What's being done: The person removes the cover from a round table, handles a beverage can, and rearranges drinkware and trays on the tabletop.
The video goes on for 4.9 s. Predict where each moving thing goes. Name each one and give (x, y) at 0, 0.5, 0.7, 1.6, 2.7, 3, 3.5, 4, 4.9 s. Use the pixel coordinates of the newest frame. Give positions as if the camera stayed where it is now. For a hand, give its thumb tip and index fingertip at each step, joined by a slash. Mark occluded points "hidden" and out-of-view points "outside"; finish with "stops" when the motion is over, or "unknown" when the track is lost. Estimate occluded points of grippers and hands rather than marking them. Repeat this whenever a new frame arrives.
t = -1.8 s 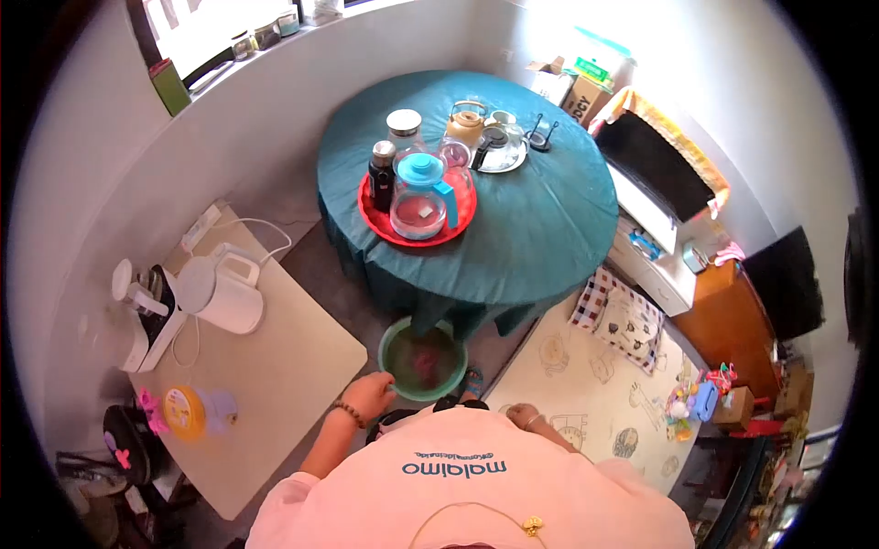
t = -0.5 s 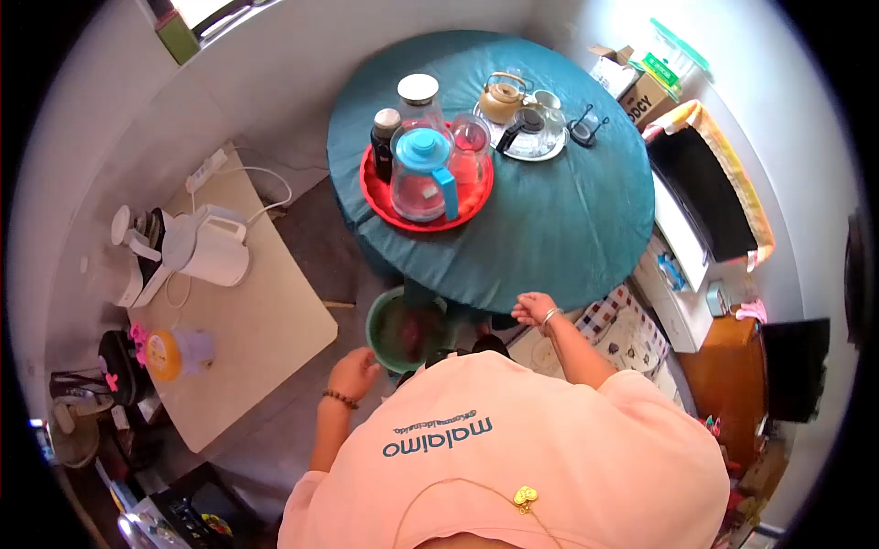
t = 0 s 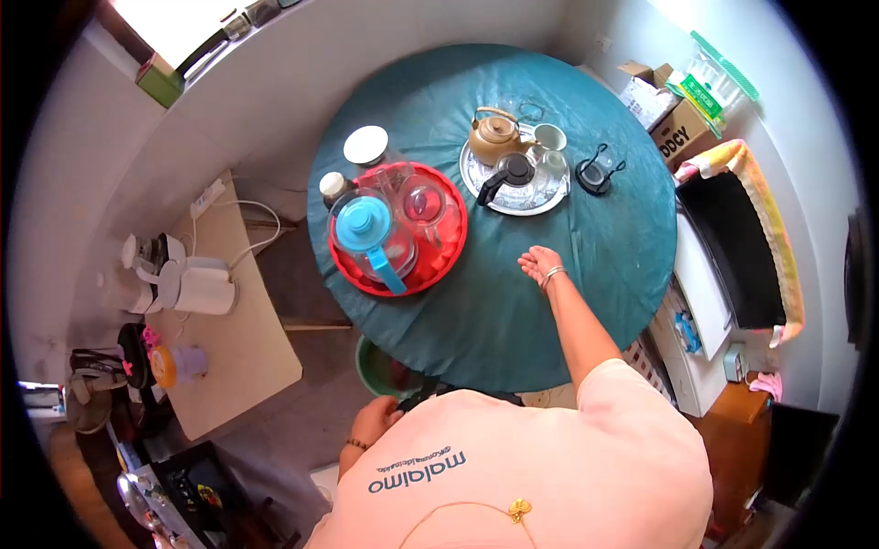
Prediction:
left hand: (400, 411)/(395, 400) (408, 412)/(403, 404) (409, 411)/(402, 403) (411, 417)/(404, 406) (422, 400)/(415, 391) (421, 401)/(413, 393) (418, 396)/(409, 388) (414, 405)/(407, 399) (424, 388)/(421, 382)
right hand: (530, 245)/(529, 245) (546, 205)/(538, 211) (547, 201)/(535, 206) (542, 203)/(538, 205) (543, 199)/(541, 200) (544, 191)/(539, 196) (542, 201)/(538, 203) (546, 199)/(544, 200) (552, 194)/(550, 192)

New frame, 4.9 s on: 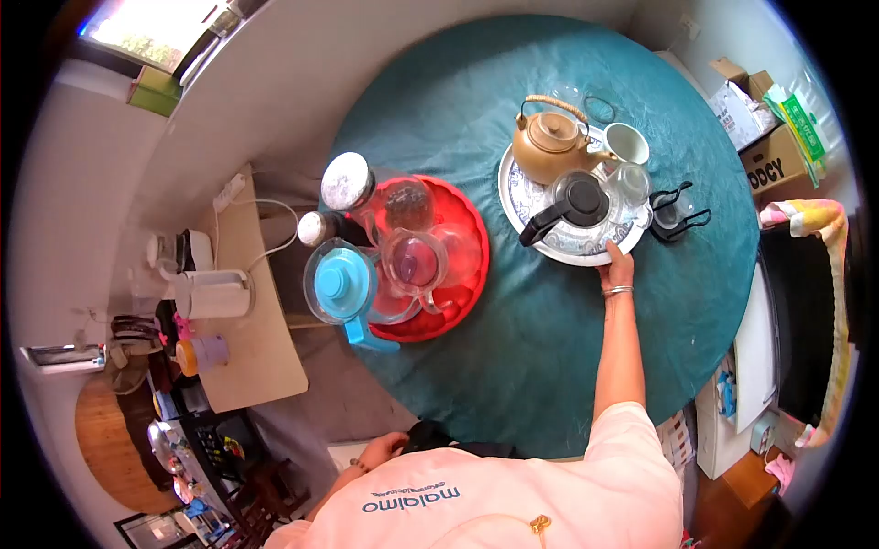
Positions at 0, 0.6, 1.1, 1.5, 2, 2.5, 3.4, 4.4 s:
patterned silver tray with tea set: (573, 196) (589, 192) (585, 307) (621, 341) (631, 329) stops
red tray with pitchers and flask: (412, 259) (412, 259) (412, 259) (412, 259) (412, 259) (412, 259) (422, 256) (550, 194)
small clear cup: (567, 100) (593, 74) (607, 192) (654, 248) (680, 263) (695, 273) stops
left hand: (407, 446)/(407, 437) (448, 409)/(450, 400) (446, 429)/(447, 420) (454, 439)/(455, 429) (424, 408)/(427, 404) (326, 303)/(338, 301) (338, 267)/(358, 253) (474, 181)/(494, 182)
right hand: (608, 239)/(606, 232) (630, 239)/(626, 231) (618, 360)/(618, 343) (628, 392)/(633, 381) (623, 391)/(619, 389) (491, 248)/(495, 242) (484, 200)/(488, 204) (624, 157)/(625, 163)

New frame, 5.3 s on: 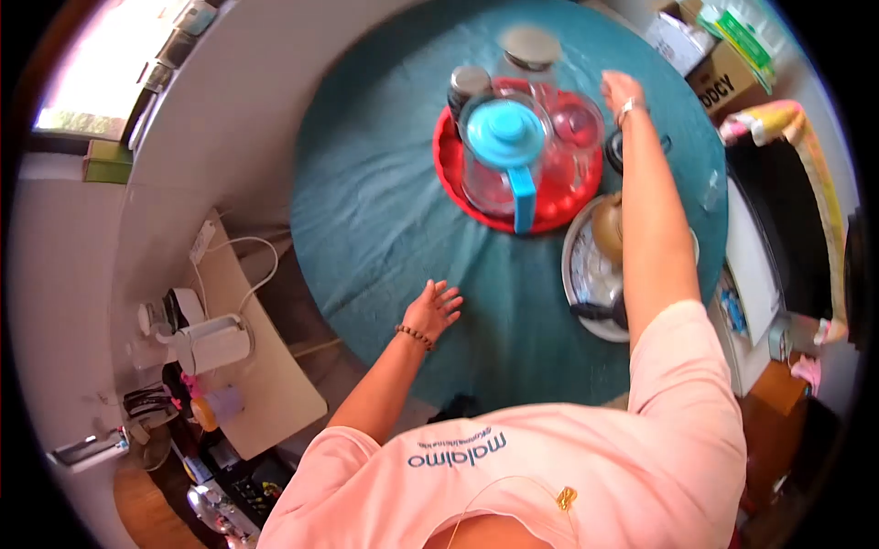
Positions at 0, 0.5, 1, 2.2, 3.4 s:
patterned silver tray with tea set: (621, 268) (621, 268) (621, 268) (619, 275) (480, 190)
small clear cup: (711, 189) (742, 258) hidden hidden hidden
left hand: (431, 278)/(447, 280) (466, 337)/(479, 339) (525, 307)/(532, 312) (572, 255)/(570, 257) (408, 216)/(415, 218)
right hand: (604, 69)/(601, 79) (738, 261)/(732, 264) (713, 295)/(722, 294) (671, 282)/(672, 276) (547, 167)/(542, 159)

